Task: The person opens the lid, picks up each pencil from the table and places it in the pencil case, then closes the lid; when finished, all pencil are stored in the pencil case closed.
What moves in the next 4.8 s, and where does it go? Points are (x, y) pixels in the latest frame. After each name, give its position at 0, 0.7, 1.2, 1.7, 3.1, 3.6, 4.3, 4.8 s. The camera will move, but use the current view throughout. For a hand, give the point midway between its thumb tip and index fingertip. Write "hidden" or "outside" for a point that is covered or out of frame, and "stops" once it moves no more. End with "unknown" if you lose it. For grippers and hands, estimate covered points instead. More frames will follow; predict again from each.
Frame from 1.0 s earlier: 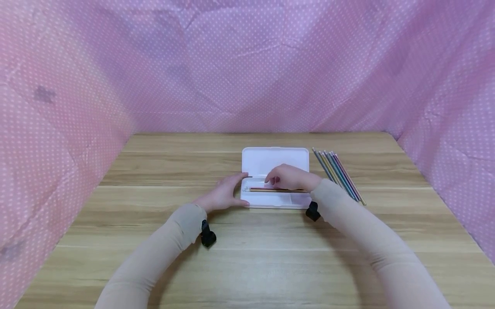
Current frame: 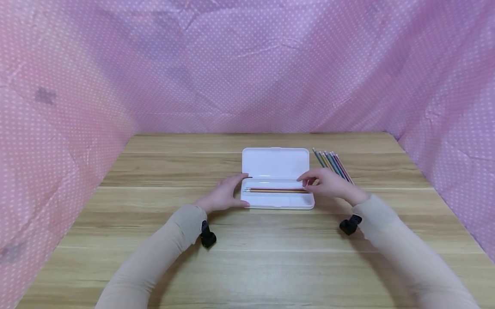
right hand: (301, 186) (329, 179) (349, 169) (354, 167) (347, 170) (350, 173) stops

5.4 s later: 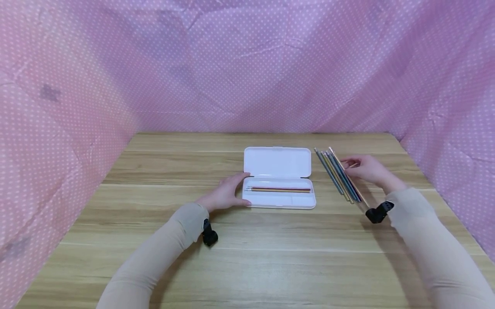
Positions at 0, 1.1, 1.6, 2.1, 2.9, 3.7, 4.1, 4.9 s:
yellow striped pencil: (349, 179) (286, 172) (282, 178) (281, 181) (279, 185) stops
right hand: (343, 167) (278, 170) (272, 175) (270, 182) (266, 184) (267, 186) (268, 184) (305, 174)

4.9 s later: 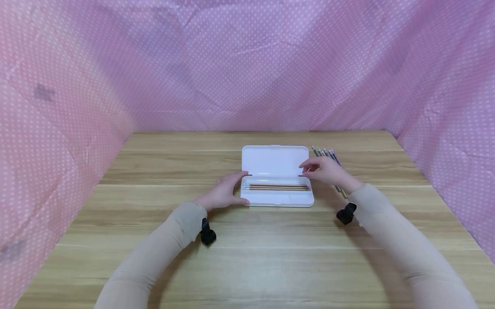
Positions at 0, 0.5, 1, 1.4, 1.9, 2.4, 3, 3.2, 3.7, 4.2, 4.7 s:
red striped pencil: (340, 165) (340, 165) (340, 165) (340, 165) (340, 165) (340, 165) (340, 165) (340, 165) (348, 175) (350, 177) (353, 178)
right hand: (302, 172) (322, 169) (341, 166) (350, 165) (354, 167) (349, 169) (346, 169) (346, 170) (345, 170) (346, 173) (348, 173)

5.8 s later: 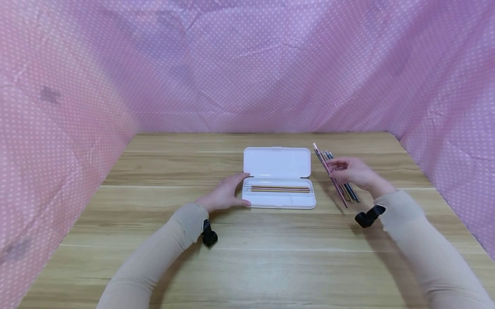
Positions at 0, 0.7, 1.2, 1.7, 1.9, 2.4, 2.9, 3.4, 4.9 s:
red striped pencil: (330, 175) (306, 170) (299, 165) (284, 171) (282, 175) (279, 179) (278, 183) stops
right hand: (328, 170) (305, 168) (296, 164) (281, 171) (278, 176) (274, 182) (274, 184) (275, 184) (304, 175)

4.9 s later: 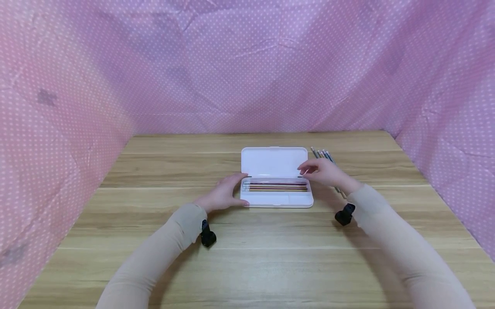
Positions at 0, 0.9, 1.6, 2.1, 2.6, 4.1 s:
right hand: (300, 174) (334, 170) (345, 168) (341, 169) stops

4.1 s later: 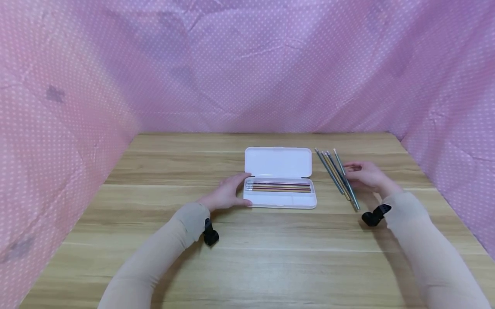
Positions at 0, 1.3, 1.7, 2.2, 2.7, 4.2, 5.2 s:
blue striped pencil: (346, 179) (303, 164) (292, 172) (281, 180) stops
right hand: (343, 171) (301, 161) (287, 171) (274, 181) (271, 185) (274, 181) (304, 167)

